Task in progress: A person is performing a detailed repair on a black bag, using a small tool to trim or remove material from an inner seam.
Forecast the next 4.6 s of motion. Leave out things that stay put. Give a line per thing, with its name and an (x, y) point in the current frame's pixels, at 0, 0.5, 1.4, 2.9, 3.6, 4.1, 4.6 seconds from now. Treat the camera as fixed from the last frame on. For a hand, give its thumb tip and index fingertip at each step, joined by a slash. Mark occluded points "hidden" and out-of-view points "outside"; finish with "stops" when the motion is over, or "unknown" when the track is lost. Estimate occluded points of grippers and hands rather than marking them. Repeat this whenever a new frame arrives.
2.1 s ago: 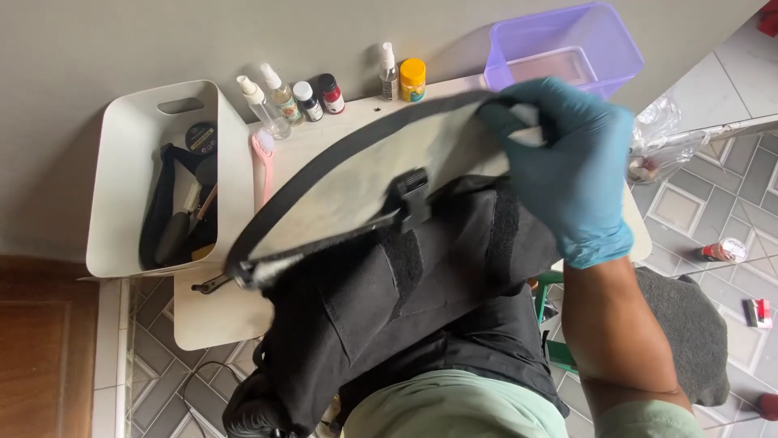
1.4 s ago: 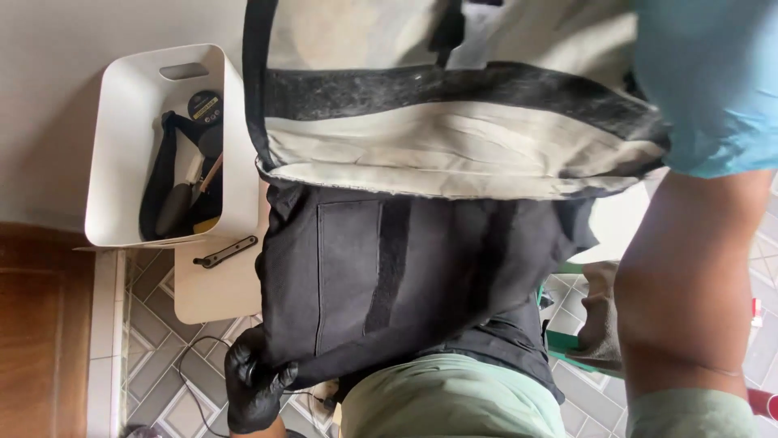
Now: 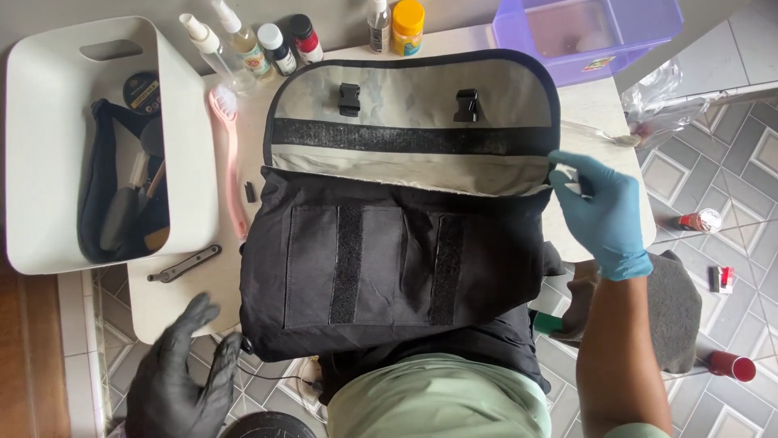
black messenger bag with grey-lined flap: (401, 207) (397, 216) (397, 227) (397, 193) (407, 196) (403, 201) (404, 193)
small metal thread snips: (569, 178) (529, 212) (530, 182) (525, 151) stops
left hand: (239, 337)/(211, 297) (436, 170)/(442, 145) (347, 228)/(348, 187) (336, 245)/(329, 205) (355, 238)/(334, 194) (456, 296)/(436, 240) (346, 269)/(314, 228)
right hand: (560, 175)/(549, 159) (519, 213)/(512, 202) (516, 194)/(517, 169) (517, 146)/(520, 155) (519, 146)/(524, 159) (519, 149)/(519, 154) (520, 150)/(518, 152)

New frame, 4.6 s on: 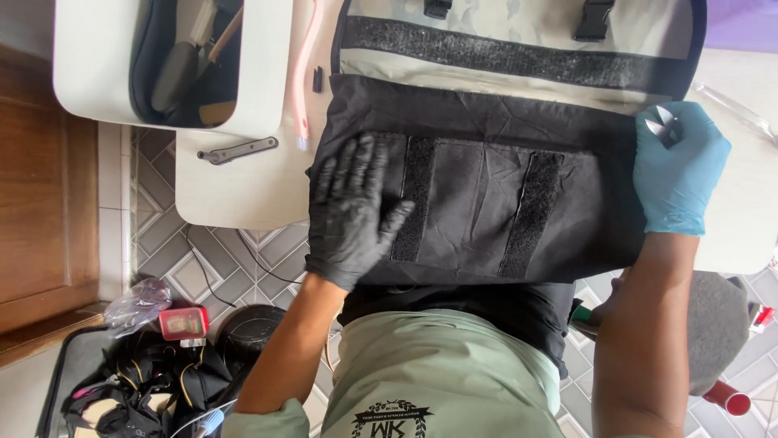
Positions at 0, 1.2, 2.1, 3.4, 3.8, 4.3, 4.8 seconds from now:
black messenger bag with grey-lined flap: (498, 134) (495, 124) (503, 118) (509, 115) stops
small metal thread snips: (663, 125) (549, 117) (378, 123) (377, 123) (377, 123) (377, 123) (377, 116)
left hand: (411, 204)/(388, 147) (348, 138)/(355, 130) (341, 151)/(341, 120) (342, 149)/(341, 122) (342, 146)/(340, 123) (341, 146)/(340, 124) (349, 159)/(358, 132)
right hand: (654, 119)/(650, 120) (544, 131)/(549, 102) (383, 127)/(372, 112) (381, 128)/(374, 117) (378, 129)/(375, 118) (379, 126)/(377, 118) (381, 121)/(382, 109)

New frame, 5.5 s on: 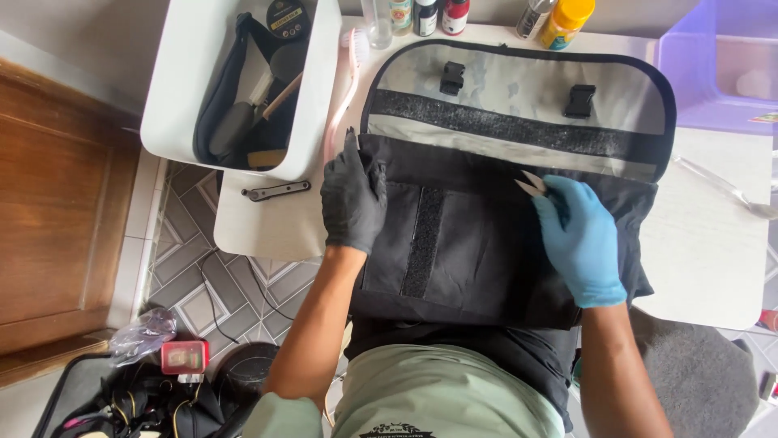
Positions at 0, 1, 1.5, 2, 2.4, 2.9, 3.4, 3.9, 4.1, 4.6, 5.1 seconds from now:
black messenger bag with grey-lined flap: (501, 183) (492, 196) (498, 195) (496, 209) (488, 201) (489, 201) (495, 195) stops
small metal thread snips: (535, 186) (563, 189) (617, 201) (548, 211) (663, 205) (676, 206) (655, 180) (645, 183) (646, 183) (650, 185) (656, 181)
left hand: (377, 165)/(351, 136) (374, 143)/(366, 145) (467, 194)/(478, 159) (495, 211)/(499, 159) (563, 204)/(563, 180) (626, 197)/(626, 188) (629, 190)/(630, 182) stops
right hand: (537, 198)/(545, 182) (571, 198)/(577, 185) (604, 204)/(613, 186) (544, 218)/(551, 204) (651, 218)/(650, 198) (678, 213)/(673, 199) (667, 184)/(660, 179) (657, 190)/(652, 182) (658, 190)/(653, 181) (659, 192)/(654, 182) (662, 185)/(659, 178)

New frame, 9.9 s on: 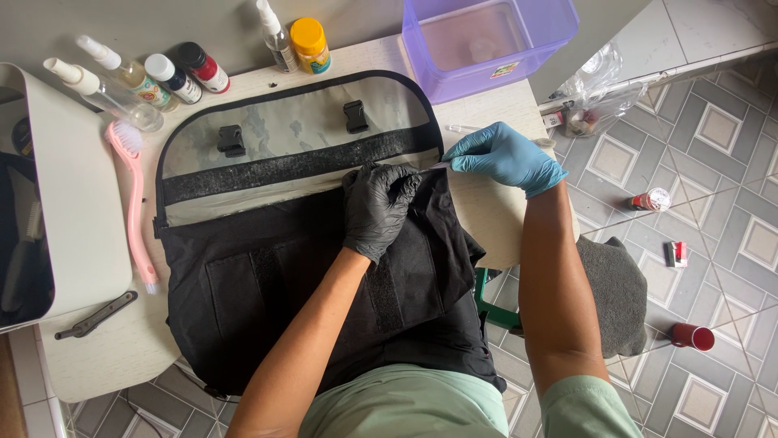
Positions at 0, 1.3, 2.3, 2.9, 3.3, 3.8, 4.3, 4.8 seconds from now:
small metal thread snips: (440, 164) (430, 166) (420, 169) (420, 162) (417, 168) (424, 154) (416, 162) (412, 168)
left hand: (419, 177)/(416, 172) (375, 185)/(380, 181) stops
right hand: (449, 168)/(444, 159) (433, 170)/(430, 160) (423, 174)/(421, 160) (425, 165)/(423, 158) (423, 173)/(421, 162) (432, 153)/(430, 150) (423, 167)/(422, 155) (419, 174)/(419, 160)

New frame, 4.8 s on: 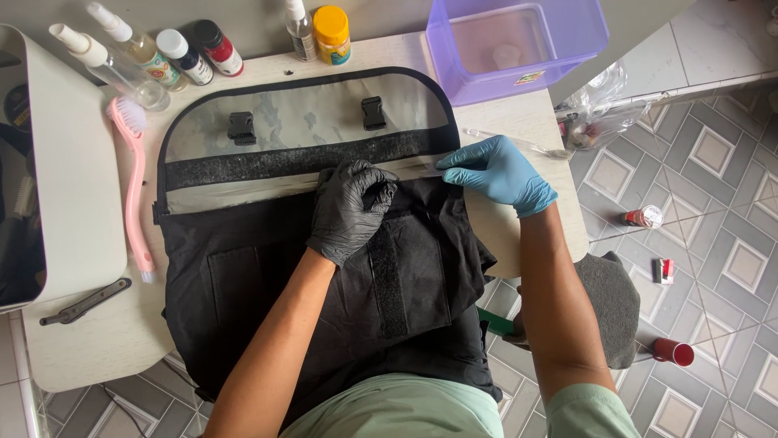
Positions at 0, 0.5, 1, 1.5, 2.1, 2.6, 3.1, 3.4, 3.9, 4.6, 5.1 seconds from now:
small metal thread snips: (429, 172) (431, 172) (455, 129) (450, 149) (447, 156) (420, 171) (400, 181) (398, 182) (387, 191) (378, 190) (370, 189)
left hand: (390, 187)/(396, 181) (391, 187)/(396, 181) (392, 185)/(396, 181) (391, 185)/(396, 180) (382, 194)/(392, 173) (371, 196)/(375, 173) (361, 194)/(359, 187) (361, 195)/(360, 188) (362, 195)/(361, 189) (362, 196)/(361, 188) (358, 196)/(352, 180)
right hand: (436, 178)/(436, 164) (438, 177)/(438, 169) (466, 137)/(463, 133) (460, 148)/(457, 146) (452, 161)/(454, 152) (432, 177)/(434, 165) (407, 186)/(414, 178) (402, 187)/(410, 179) (393, 193)/(399, 185) (383, 196)/(387, 184) (380, 194)/(384, 185)

